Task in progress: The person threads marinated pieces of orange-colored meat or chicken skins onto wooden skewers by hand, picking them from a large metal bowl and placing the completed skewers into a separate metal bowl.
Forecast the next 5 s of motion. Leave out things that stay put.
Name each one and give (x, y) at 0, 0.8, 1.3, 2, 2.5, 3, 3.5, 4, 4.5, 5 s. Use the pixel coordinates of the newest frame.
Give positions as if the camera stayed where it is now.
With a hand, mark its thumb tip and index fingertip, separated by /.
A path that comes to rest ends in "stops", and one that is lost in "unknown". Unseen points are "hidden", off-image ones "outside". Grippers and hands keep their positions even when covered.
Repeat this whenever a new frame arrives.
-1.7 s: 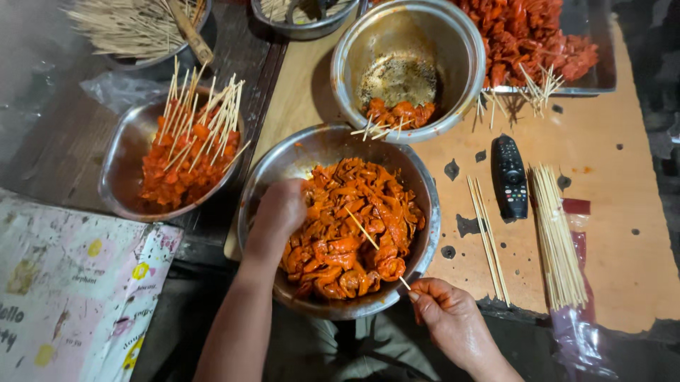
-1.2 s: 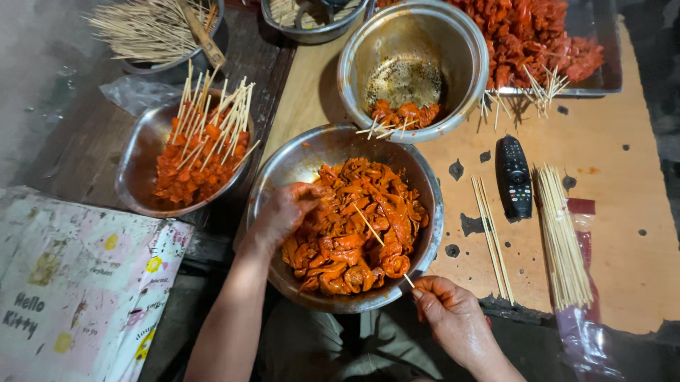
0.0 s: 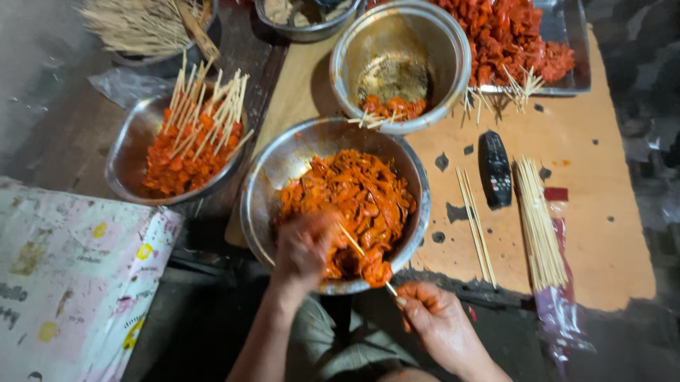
wooden skewer with orange marinated meat: (375, 271) (396, 243) (395, 245) (397, 246) (398, 250) (407, 248) (405, 248) (406, 245) (411, 240) (429, 238)
left hand: (332, 228)/(338, 215) (309, 183)/(306, 190) (286, 217)/(289, 215) (314, 187)/(315, 180) (302, 195)/(303, 191) (300, 190)/(303, 186) (322, 169)/(327, 163) (323, 175)/(327, 168) (324, 173)/(321, 161) (370, 182)/(374, 173)
right hand: (403, 302)/(394, 302) (421, 273)/(413, 274) (420, 276)/(413, 275) (421, 279)/(415, 277) (423, 282)/(416, 280) (432, 283)/(427, 280) (426, 282)/(423, 279) (429, 279)/(425, 277) (435, 272)/(427, 272) (448, 273)/(440, 272)

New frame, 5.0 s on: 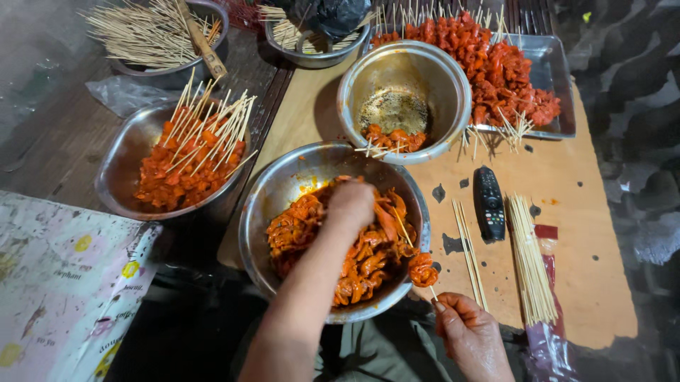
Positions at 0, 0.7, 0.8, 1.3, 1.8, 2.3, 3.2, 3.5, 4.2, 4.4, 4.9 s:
wooden skewer with orange marinated meat: (422, 270) (407, 277) (407, 280) (399, 284) (372, 293) (397, 279) (405, 277) (415, 268) (426, 261) (436, 256) (432, 259)
left hand: (364, 210)/(367, 202) (278, 209)/(281, 204) (289, 207)/(291, 203) (303, 236)/(307, 230) (306, 212)/(311, 204) (295, 225)/(298, 207) (298, 231)/(308, 214) (362, 276)/(376, 263) (304, 211)/(304, 193) (361, 241)/(372, 233) (363, 254)/(370, 252)
right hand: (442, 307)/(433, 305) (427, 315)/(419, 314) (428, 317)/(419, 314) (420, 321)/(412, 320) (397, 329)/(389, 325) (419, 317)/(411, 314) (428, 316)/(419, 313) (436, 307)/(427, 306) (448, 302)/(438, 296) (457, 298)/(448, 291) (453, 298)/(444, 294)

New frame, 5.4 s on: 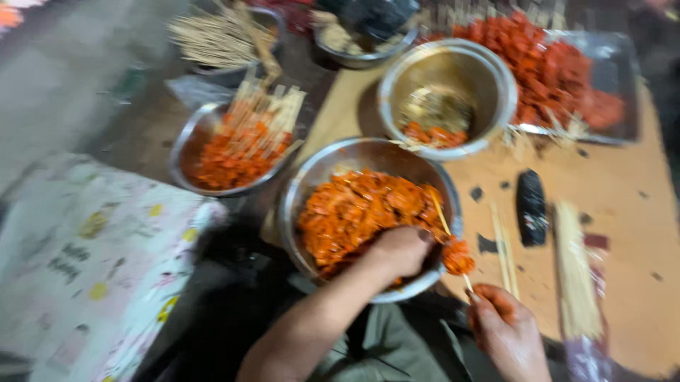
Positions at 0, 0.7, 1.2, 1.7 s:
wooden skewer with orange marinated meat: (457, 256) (454, 260) (447, 262) (439, 263)
left hand: (416, 256)/(420, 252) (414, 238)/(416, 236) (363, 216)/(372, 201) (356, 275)/(359, 247)
right hand: (480, 302)/(470, 296) (476, 305)/(468, 295) (467, 305)/(460, 294) (458, 304)/(452, 297)

